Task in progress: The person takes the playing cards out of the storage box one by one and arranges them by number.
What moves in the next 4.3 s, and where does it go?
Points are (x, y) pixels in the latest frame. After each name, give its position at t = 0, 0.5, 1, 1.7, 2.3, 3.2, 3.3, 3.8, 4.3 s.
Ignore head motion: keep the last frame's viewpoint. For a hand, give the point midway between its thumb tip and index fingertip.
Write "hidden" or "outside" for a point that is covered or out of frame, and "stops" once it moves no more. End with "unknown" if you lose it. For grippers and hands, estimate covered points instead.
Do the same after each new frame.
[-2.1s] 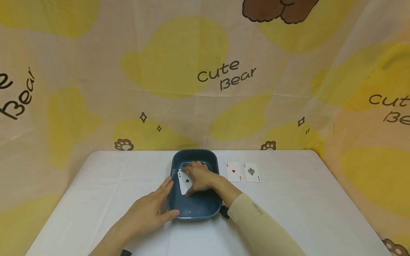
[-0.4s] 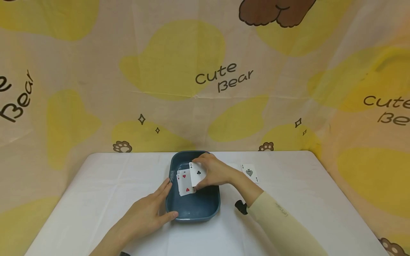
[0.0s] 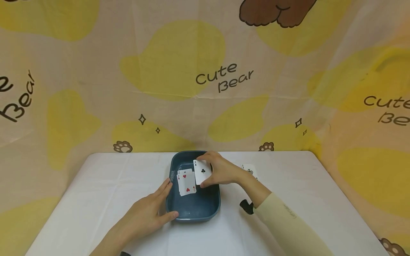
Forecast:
ace of clubs playing card: (203, 171) (213, 170) (225, 170) (248, 167) (262, 169) (267, 172) stops
right hand: (196, 173) (207, 171) (219, 171) (242, 168) (256, 169) (261, 173) (261, 174) (260, 175) (261, 171)

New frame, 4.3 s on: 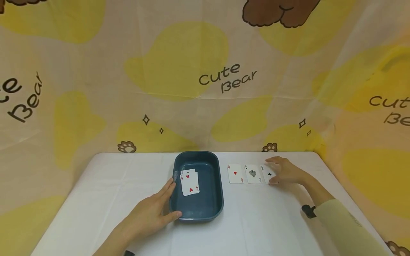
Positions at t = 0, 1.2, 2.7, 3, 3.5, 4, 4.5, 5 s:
right hand: (265, 172) (254, 162) (219, 164) (212, 164) (201, 168) (191, 172) (184, 171) (183, 184)

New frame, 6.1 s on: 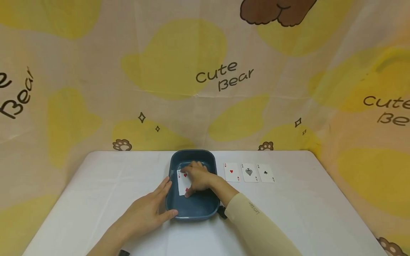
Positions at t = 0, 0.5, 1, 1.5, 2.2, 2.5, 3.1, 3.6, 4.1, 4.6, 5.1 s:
two of hearts playing card: (185, 182) (185, 183) (184, 183) (184, 180) (190, 176) (196, 174) (207, 174) (220, 179) (231, 182) (235, 188) (236, 192)
right hand: (180, 184) (179, 183) (179, 184) (178, 181) (184, 177) (190, 175) (201, 175) (214, 179) (225, 184) (229, 190) (230, 193)

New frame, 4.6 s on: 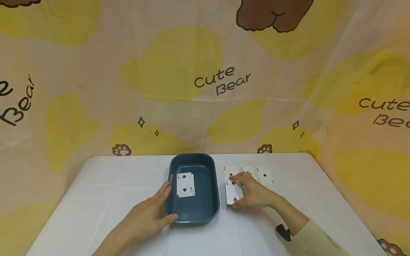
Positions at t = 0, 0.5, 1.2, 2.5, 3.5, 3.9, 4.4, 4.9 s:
right hand: (228, 193) (229, 196) (230, 199) (230, 192) (210, 179) (198, 177) (185, 176) (179, 178)

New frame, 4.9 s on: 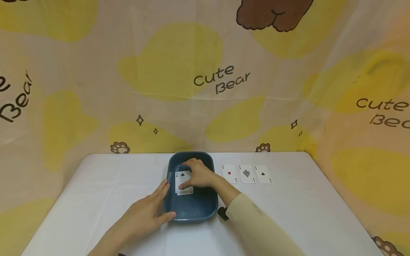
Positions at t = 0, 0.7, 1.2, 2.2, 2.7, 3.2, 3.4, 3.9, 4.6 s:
two of clubs playing card: (183, 181) (183, 182) (182, 182) (182, 180) (184, 177) (192, 176) (196, 176) (204, 176) (223, 178)
right hand: (178, 176) (180, 180) (180, 181) (179, 180) (181, 178) (190, 177) (193, 176) (202, 177) (221, 179)

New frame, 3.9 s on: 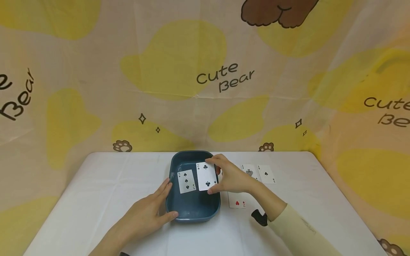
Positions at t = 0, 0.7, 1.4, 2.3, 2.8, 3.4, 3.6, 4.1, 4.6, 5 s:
two of clubs playing card: (207, 176) (226, 178) (249, 181) (255, 193) (256, 196) stops
right hand: (204, 177) (224, 179) (247, 183) (252, 195) (253, 197) (252, 198) (252, 197) (255, 185) (248, 175) (239, 171)

